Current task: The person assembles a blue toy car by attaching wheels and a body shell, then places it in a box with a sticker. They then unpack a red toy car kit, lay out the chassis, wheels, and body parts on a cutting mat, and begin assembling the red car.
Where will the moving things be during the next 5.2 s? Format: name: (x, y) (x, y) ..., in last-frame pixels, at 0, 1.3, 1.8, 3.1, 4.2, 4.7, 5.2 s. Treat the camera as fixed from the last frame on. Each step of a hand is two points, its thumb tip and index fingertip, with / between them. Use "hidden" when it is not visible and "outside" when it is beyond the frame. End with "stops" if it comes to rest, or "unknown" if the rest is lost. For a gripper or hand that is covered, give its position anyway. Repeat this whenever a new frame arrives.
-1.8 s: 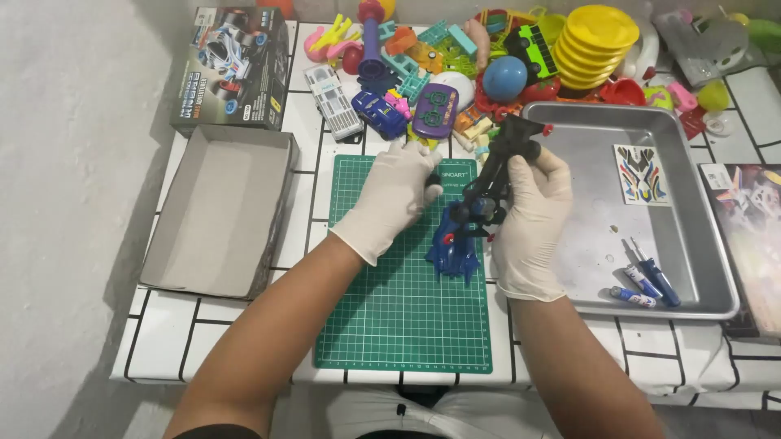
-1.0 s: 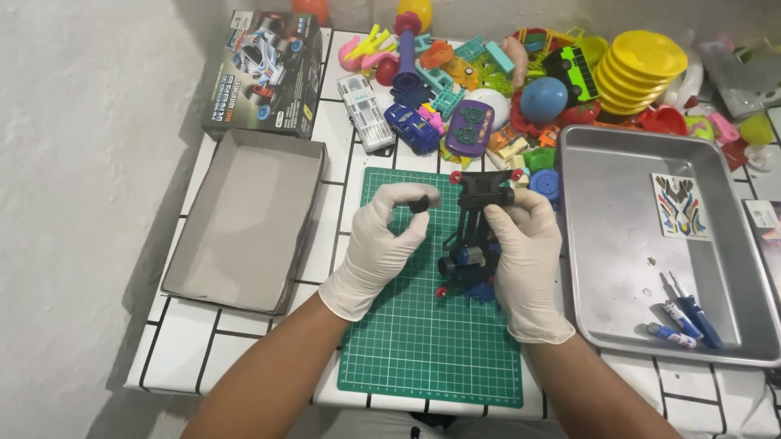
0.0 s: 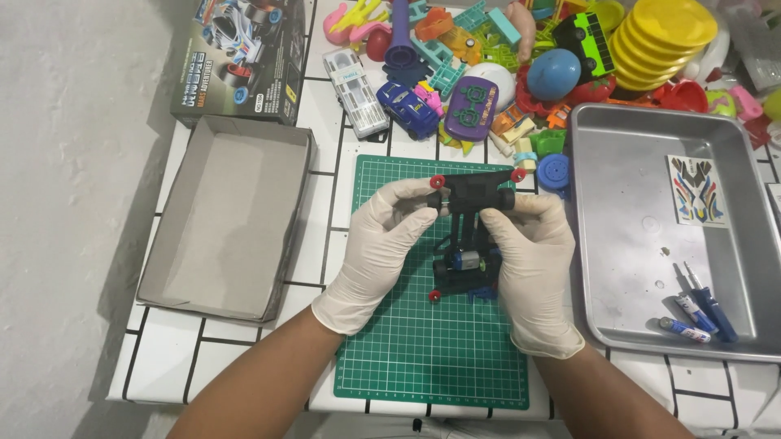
black toy car chassis: (470, 234) (467, 235) (447, 235) (415, 237) (422, 266) (424, 271) (426, 271)
black wheel with axle: (434, 201) (435, 203) (420, 199) (395, 199) hidden hidden hidden
black plastic battery clip: hidden hidden hidden (489, 175) (439, 236) (425, 254) (425, 255)
left hand: (440, 211)/(436, 182) (443, 214)/(433, 190) (450, 221)/(430, 169) (412, 220)/(405, 182) (402, 265)/(408, 192) (417, 282)/(419, 223) (417, 283)/(417, 224)
right hand: (475, 207)/(498, 201) (471, 214)/(493, 205) (462, 212)/(482, 196) (507, 192)/(492, 182) (444, 245)/(440, 229) (438, 259)/(430, 248) (438, 258)/(430, 249)

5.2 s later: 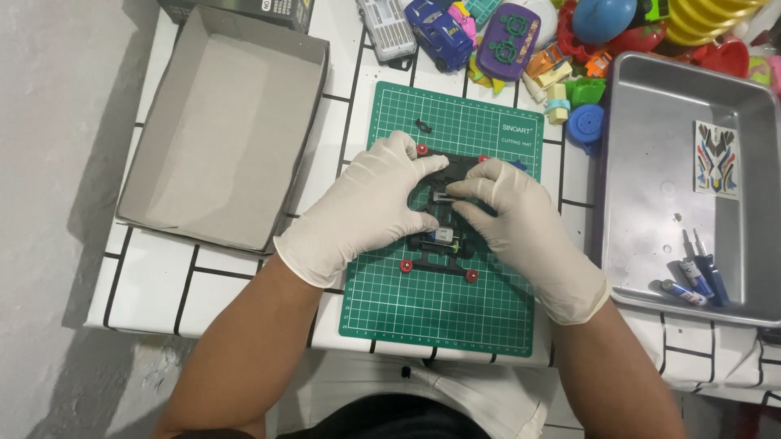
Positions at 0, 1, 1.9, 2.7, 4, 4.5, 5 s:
black toy car chassis: (443, 215) (446, 213) (445, 214) (440, 224) (443, 201) (446, 167) (450, 168)
left hand: (434, 225)/(439, 163) (436, 230)/(443, 162) (436, 231)/(441, 165) (435, 231)/(444, 164) (412, 127)/(416, 126) (398, 135)/(397, 135) (428, 152)/(430, 129)
right hand: (457, 201)/(449, 192) (462, 208)/(451, 196) (471, 213)/(453, 195) (441, 202)/(434, 199) (445, 262)/(440, 179) (449, 224)/(458, 153) (530, 246)/(553, 177)

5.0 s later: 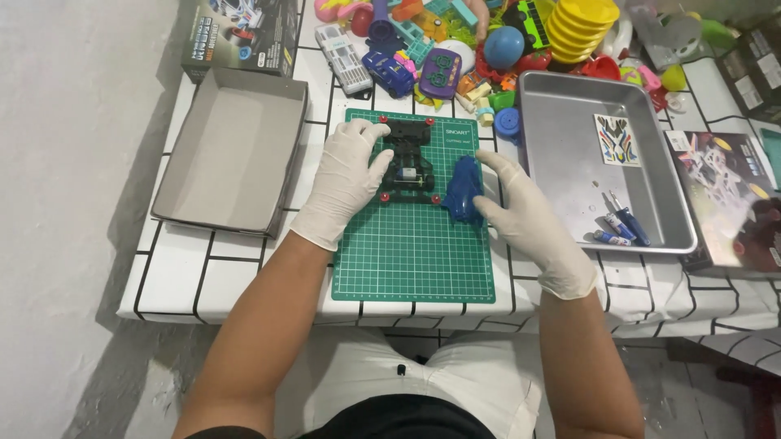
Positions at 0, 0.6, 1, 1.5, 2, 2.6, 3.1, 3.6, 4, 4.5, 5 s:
black toy car chassis: (409, 161) (409, 160) (408, 158) (408, 160) (407, 160) (407, 157) (416, 128) (389, 140) (384, 137) (379, 141) (372, 141)
blue car body shell: (464, 190) (466, 192) (468, 190) (447, 163) (419, 160) (415, 160) (423, 136) (405, 164) (398, 165) (387, 150) (380, 148)
left hand: (389, 150)/(389, 134) (393, 161)/(395, 148) (396, 162)/(398, 153) (395, 167)/(393, 152) (404, 188)/(390, 156) (403, 186)/(389, 155) (404, 173)/(396, 121) (388, 133)/(395, 113) (391, 119)/(406, 102) (386, 126)/(393, 115) (370, 123)/(380, 113)
right hand: (472, 201)/(479, 149) (464, 227)/(469, 182) (472, 220)/(478, 182) (448, 190)/(455, 152) (426, 175)/(429, 146) (419, 178)/(425, 148) (414, 168)/(435, 108) (398, 187)/(413, 131) (397, 187)/(407, 134) (387, 186)/(398, 132) (392, 184)/(390, 133)

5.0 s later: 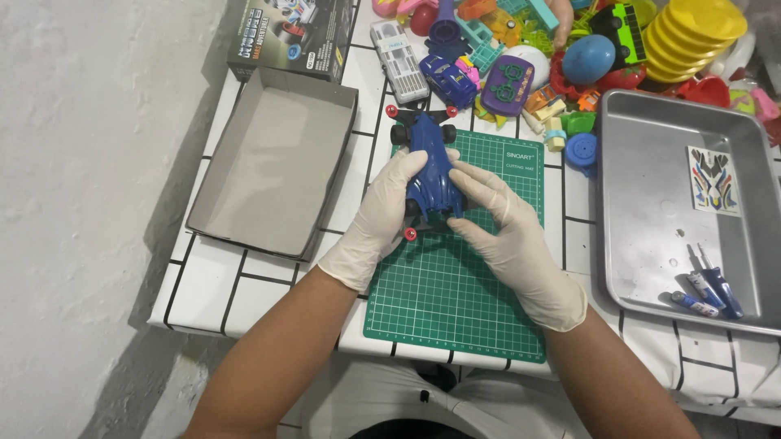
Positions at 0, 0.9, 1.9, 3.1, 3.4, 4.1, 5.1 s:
black toy car chassis: (427, 171) (425, 174) (407, 114) (433, 151) (434, 150) (436, 151) (441, 151)
blue car body shell: (431, 167) (427, 169) (408, 110) (436, 145) (439, 146) stops
small black body latch: hidden hidden (434, 182) (452, 181) (455, 179) (453, 179) hidden
left hand: (427, 150)/(438, 135) (454, 179)/(439, 162) (425, 102)/(415, 99) (460, 133)/(444, 140) (462, 132)/(446, 139) (456, 130)/(444, 139) (459, 136)/(448, 140)
right hand: (445, 222)/(450, 167) (448, 222)/(451, 173) (440, 184)/(443, 180) (455, 171)/(447, 178) (456, 172)/(446, 178) (458, 165)/(443, 170) (464, 159)/(450, 163)

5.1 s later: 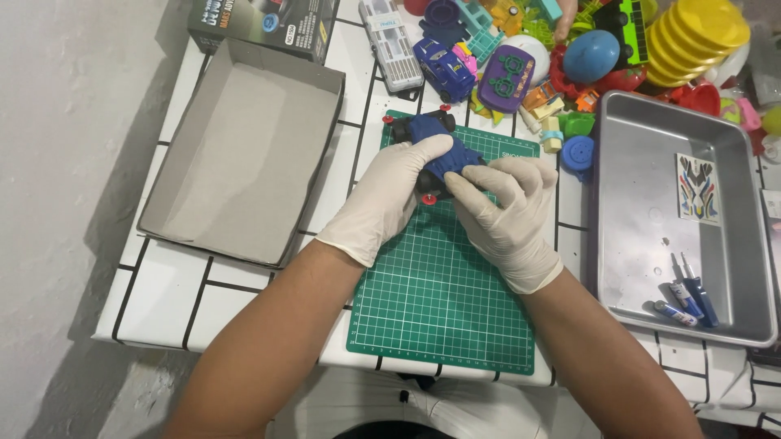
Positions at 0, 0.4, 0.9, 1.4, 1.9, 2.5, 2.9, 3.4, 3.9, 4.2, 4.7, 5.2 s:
black toy car chassis: (438, 152) (440, 151) (480, 192) (485, 226) (485, 226) (485, 226) (486, 225) (342, 160) (308, 158) (308, 180) stops
blue car body shell: (442, 146) (441, 145) (481, 189) (486, 222) (486, 222) (486, 222) (486, 221) (342, 157) (309, 154) (310, 179) stops
open gray cardboard box: (244, 152) (244, 152) (244, 152) (244, 152) (282, 162) (309, 190) stops
left hand: (460, 138)/(444, 139) (471, 139)/(445, 135) (509, 200)/(466, 165) (471, 221)/(435, 180) (340, 216)/(334, 197) (453, 289)/(443, 212) (448, 274)/(443, 234) (320, 224)/(309, 152) (287, 215)/(275, 138) (340, 245)/(315, 125) (525, 312)/(532, 244) (524, 302)/(522, 244)
right hand: (464, 163)/(451, 169) (446, 210)/(473, 171) (470, 258)/(515, 186) (475, 278)/(516, 215) (479, 283)/(526, 223) (468, 287)/(514, 229) (471, 284)/(513, 230) (341, 233)/(380, 165) (306, 225)/(342, 167) (417, 211)/(443, 150) (703, 233)/(737, 184) (684, 218)/(683, 144)

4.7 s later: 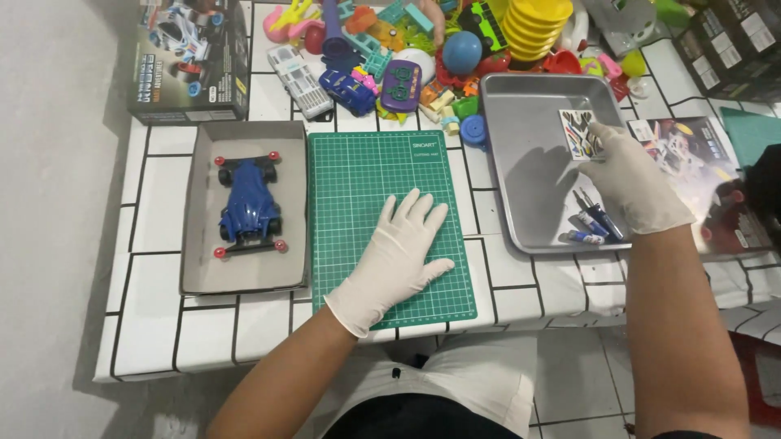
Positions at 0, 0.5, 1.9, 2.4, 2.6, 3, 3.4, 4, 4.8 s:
black toy car chassis: (249, 205) (249, 205) (249, 205) (249, 205) (249, 205) (249, 205) (249, 205) (249, 205) (608, 175)
blue car body shell: (249, 201) (249, 201) (249, 201) (249, 201) (249, 201) (249, 201) (249, 201) (249, 201) (616, 164)
open gray cardboard box: (246, 207) (246, 207) (246, 207) (246, 207) (246, 207) (246, 207) (249, 212) (256, 201) (645, 134)
colorful sticker sheet: (580, 133) (573, 129) (402, 212) (283, 190) (283, 189) (280, 191) (280, 191) (280, 191) (642, 167)
left hand: (453, 265)/(444, 208) (451, 257)/(438, 210) (384, 215)/(383, 207) (264, 198)/(268, 195) (274, 206)/(275, 207) (215, 233)/(177, 209) (192, 239)/(186, 237) (195, 238)/(186, 239) (580, 113)/(535, 98)
right hand: (580, 165)/(595, 120) (575, 158)/(558, 100) (397, 206)/(381, 158) (332, 269)/(330, 217) (332, 283)/(328, 239) (335, 289)/(339, 269) (281, 251)/(321, 262) (329, 239)/(336, 251) (667, 229)/(668, 261)

